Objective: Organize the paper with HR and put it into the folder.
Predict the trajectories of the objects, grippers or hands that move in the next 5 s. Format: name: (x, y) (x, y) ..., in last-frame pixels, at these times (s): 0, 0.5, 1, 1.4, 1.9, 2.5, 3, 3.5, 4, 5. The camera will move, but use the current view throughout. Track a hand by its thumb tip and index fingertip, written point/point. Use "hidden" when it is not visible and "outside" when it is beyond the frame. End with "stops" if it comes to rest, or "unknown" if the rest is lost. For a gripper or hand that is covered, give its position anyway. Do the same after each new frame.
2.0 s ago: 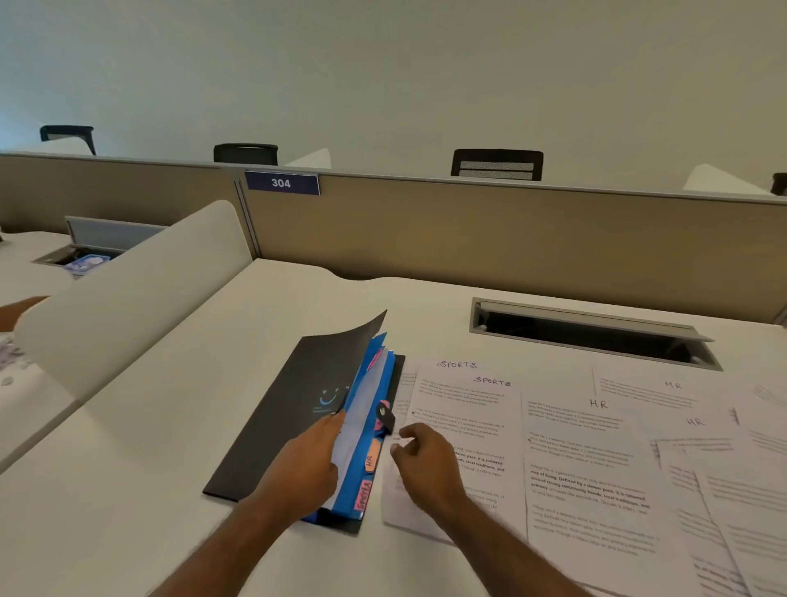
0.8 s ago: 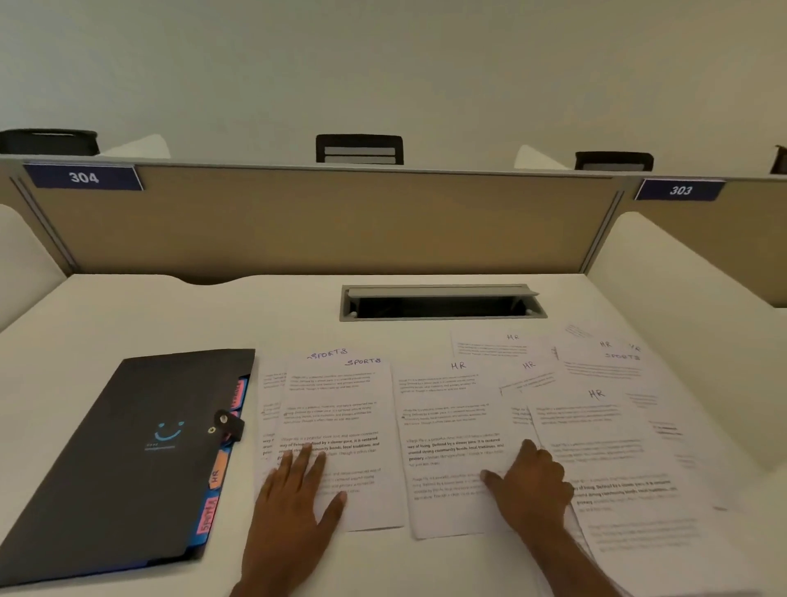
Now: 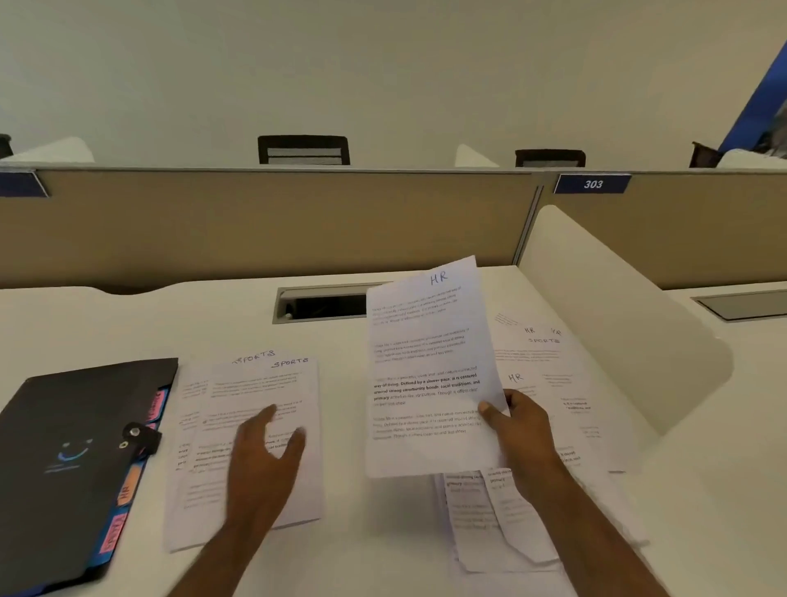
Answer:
stack of HR papers: (430, 373) (401, 412) (374, 420) (371, 421) (369, 417) (375, 407) (347, 404) (346, 403) (345, 406) (344, 397)
HR sheet: (541, 455) (541, 455) (523, 453) (515, 404) (439, 411) (379, 414) (351, 408) (350, 407) (347, 408) (346, 401)
pair of HR sheets: (440, 357) (440, 357) (440, 357) (440, 357) (440, 357) (440, 357) (440, 357) (430, 374) (434, 372) (428, 349)
left hand: (305, 431)/(278, 409) (368, 429)/(366, 417) (338, 436)/(331, 425) (335, 432)/(332, 420) (355, 412)/(361, 406) (347, 413)/(338, 406) (319, 410)/(310, 401) (319, 408)/(311, 398) (316, 410)/(309, 400) (315, 401)/(303, 395)
right hand: (481, 403)/(482, 396) (502, 432)/(502, 429) (538, 450)/(572, 438) (552, 383)/(549, 391) (479, 384)/(475, 381) (458, 383)/(463, 380) (434, 423)/(443, 397) (462, 378)/(479, 361) (452, 353)/(460, 357) (455, 320)/(451, 319)

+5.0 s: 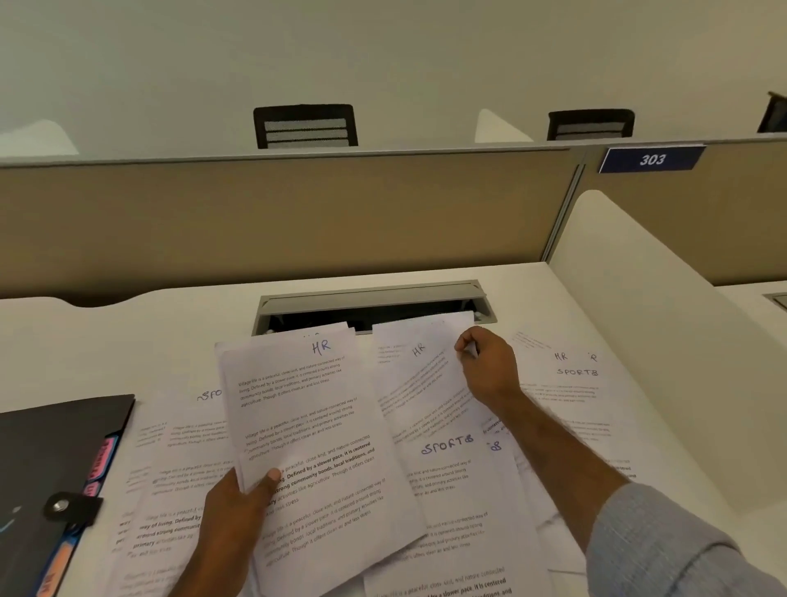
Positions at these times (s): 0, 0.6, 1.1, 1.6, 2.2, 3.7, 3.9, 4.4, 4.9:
stack of HR papers: (320, 458) (315, 422) (298, 464) (386, 482) (373, 414) (307, 474) (313, 475) (326, 477) (313, 478)
HR sheet: (322, 462) (318, 424) hidden hidden hidden hidden hidden hidden hidden
pair of HR sheets: (430, 388) (478, 230) (442, 461) (389, 576) hidden hidden hidden hidden hidden
SPORTS sheet: (588, 437) (588, 437) (588, 437) (588, 437) (588, 437) (588, 437) (588, 437) (600, 474) (560, 491)
small bunch of SPORTS sheets: (467, 523) (467, 523) (467, 523) (467, 523) (467, 523) (453, 585) (419, 576) outside outside
left hand: (279, 469)/(269, 454) (267, 440)/(265, 429) (274, 446)/(292, 436) (317, 493)/(313, 464) (318, 467)/(322, 411) (273, 503)/(266, 501) (279, 501)/(271, 498) (293, 499)/(287, 495) (281, 499)/(275, 495)
right hand: (466, 351)/(460, 351) (537, 153)/(554, 101) (486, 302)/(488, 266) (423, 400)/(444, 376) (429, 431)/(427, 397) (454, 585)/(464, 491) (409, 551)/(427, 480) (520, 510)/(548, 484) (490, 531)/(511, 537)

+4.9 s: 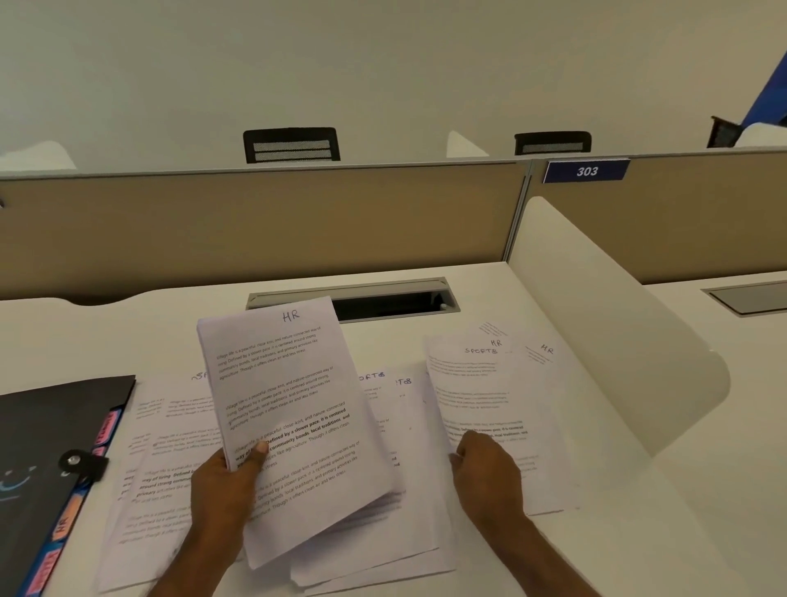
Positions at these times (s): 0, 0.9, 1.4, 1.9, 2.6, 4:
stack of HR papers: (293, 426) (263, 428) (268, 425) (272, 428) (262, 421) (301, 439)
small bunch of HR sheets: (523, 357) (523, 357) (484, 385) (472, 358) (338, 267) (85, 566)
SPORTS sheet: (489, 421) (427, 442) stops
left hand: (266, 441)/(261, 440) (225, 435)/(222, 436) (230, 432)/(227, 436) (232, 438)/(230, 441) (215, 431)/(218, 427) (253, 454)/(254, 440)
right hand: (443, 471)/(458, 470) (494, 401)/(527, 406) (488, 410)/(527, 415) (511, 392)/(509, 390) (431, 261)/(441, 245) (328, 414)/(347, 398)

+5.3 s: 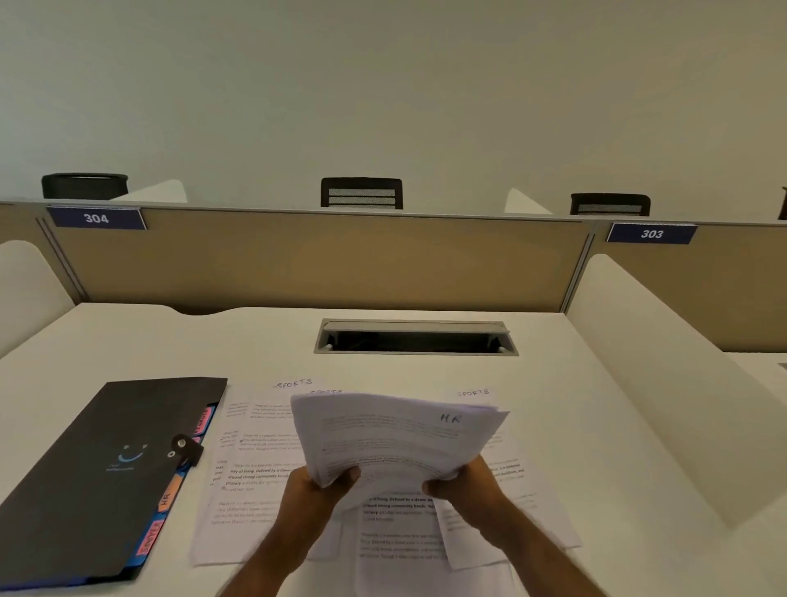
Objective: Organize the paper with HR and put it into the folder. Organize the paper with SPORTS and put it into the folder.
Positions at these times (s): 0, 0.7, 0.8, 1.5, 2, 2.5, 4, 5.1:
stack of HR papers: (393, 449) (423, 419) (424, 415) (345, 411) (306, 432) (297, 438) (187, 418) (156, 481)
left hand: (362, 473)/(358, 450) (397, 443)/(392, 434) (394, 454)/(392, 449) (299, 441)/(300, 436) (167, 504)/(143, 486) (159, 499)/(160, 467) (125, 472)/(146, 451) (149, 487)/(157, 454)
right hand: (426, 494)/(419, 454) (464, 457)/(454, 441) (464, 456)/(454, 440) (386, 472)/(380, 457) (328, 496)/(330, 476) (314, 500)/(320, 480) (222, 468)/(219, 449) (225, 452)/(246, 446)

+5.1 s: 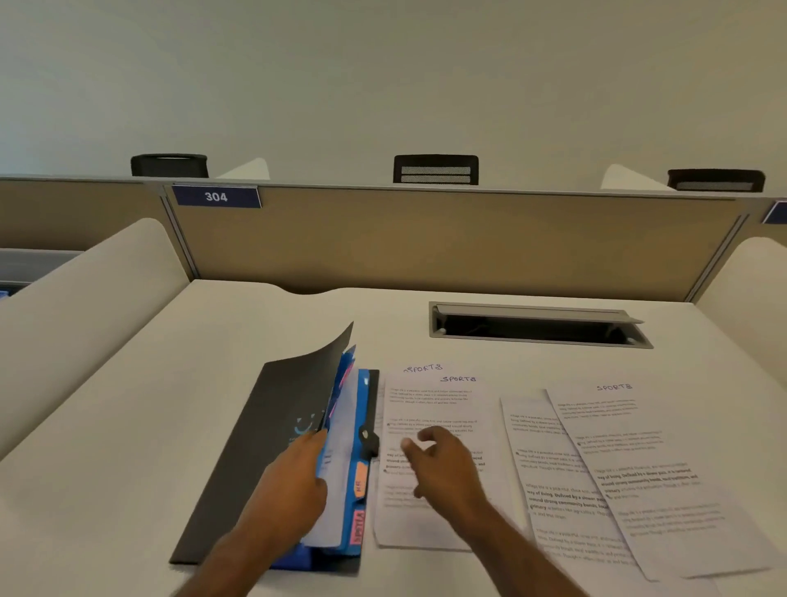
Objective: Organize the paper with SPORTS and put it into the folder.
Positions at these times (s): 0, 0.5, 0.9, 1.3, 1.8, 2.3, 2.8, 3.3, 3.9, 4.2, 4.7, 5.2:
black folder with smiley: (271, 449) (287, 453) stops
stack of SPORTS papers: (440, 455) (440, 455) (527, 459) (551, 479) (539, 484) (537, 477) (542, 477) (598, 494) (548, 483) (555, 488) (555, 487) (566, 491)
SPORTS sheet: (649, 475) (649, 475) (649, 475) (649, 475) (649, 475) (679, 480) (655, 493) (524, 500) (490, 496) (493, 500) (495, 499) (501, 500)
small bunch of SPORTS sheets: (566, 499) (566, 499) (566, 499) (566, 499) (566, 499) (566, 499) (566, 499) (566, 499) (669, 525) (673, 516) (706, 487) (694, 541)
left hand: (337, 468)/(336, 435) (424, 479)/(421, 443) (480, 511)/(417, 457) (485, 465)/(443, 454) (449, 482)/(456, 480) (455, 477)/(446, 464) (456, 476)/(450, 466) (491, 452)/(501, 467) (456, 483)/(457, 468) (461, 484)/(460, 468) (460, 487)/(462, 470) (469, 483)/(470, 466)
right hand: (404, 437)/(416, 431) (473, 506)/(465, 484) (529, 508)/(534, 485) (543, 521)/(564, 467) (587, 496)/(611, 456) (640, 509)/(661, 482) (624, 493)/(611, 482) (509, 494)/(492, 483) (694, 509)/(748, 510) (701, 494)/(725, 503) outside (780, 531)/(782, 543)

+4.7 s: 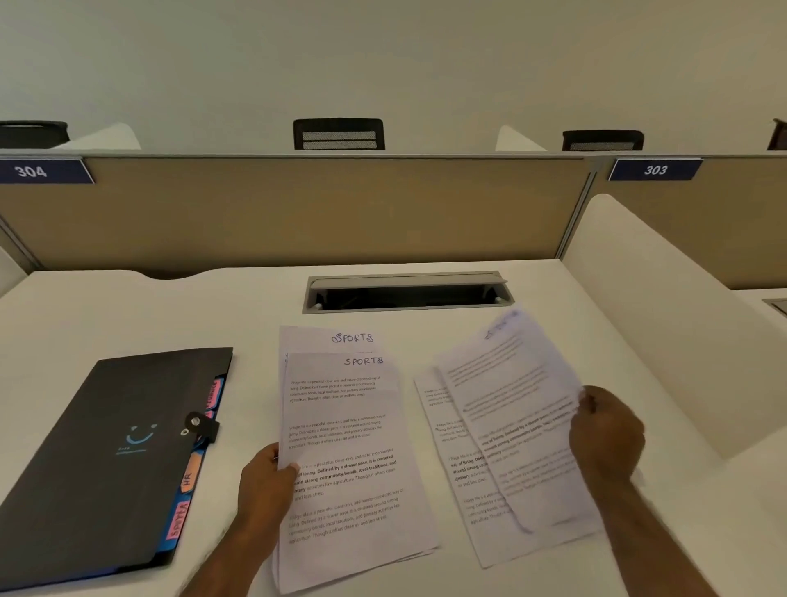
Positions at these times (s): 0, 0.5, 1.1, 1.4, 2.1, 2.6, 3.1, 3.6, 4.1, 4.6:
stack of SPORTS papers: (350, 458) (359, 460) (354, 458) (352, 450) (382, 438) (378, 336) (392, 395) (395, 402) (361, 380) (354, 397)
small bunch of SPORTS sheets: (523, 431) (517, 479) (505, 467) (484, 369) (381, 443) hidden hidden hidden hidden hidden
left hand: (295, 466)/(298, 448) (305, 460)/(309, 444) (301, 461)/(306, 446) (300, 455)/(305, 440) (307, 391)/(336, 400) (345, 352)/(346, 319) (361, 360)/(358, 325) (361, 437)/(364, 417) (319, 404)/(322, 401) (188, 510)/(139, 480)
right hand: (590, 401)/(584, 396) (578, 460)/(578, 470) (528, 448)/(545, 447) (520, 352)/(517, 351) (417, 406)/(417, 395) (418, 337)/(416, 313) (428, 354)/(424, 327) (440, 461)/(428, 443) (416, 430)/(403, 422) (403, 449)/(392, 435)

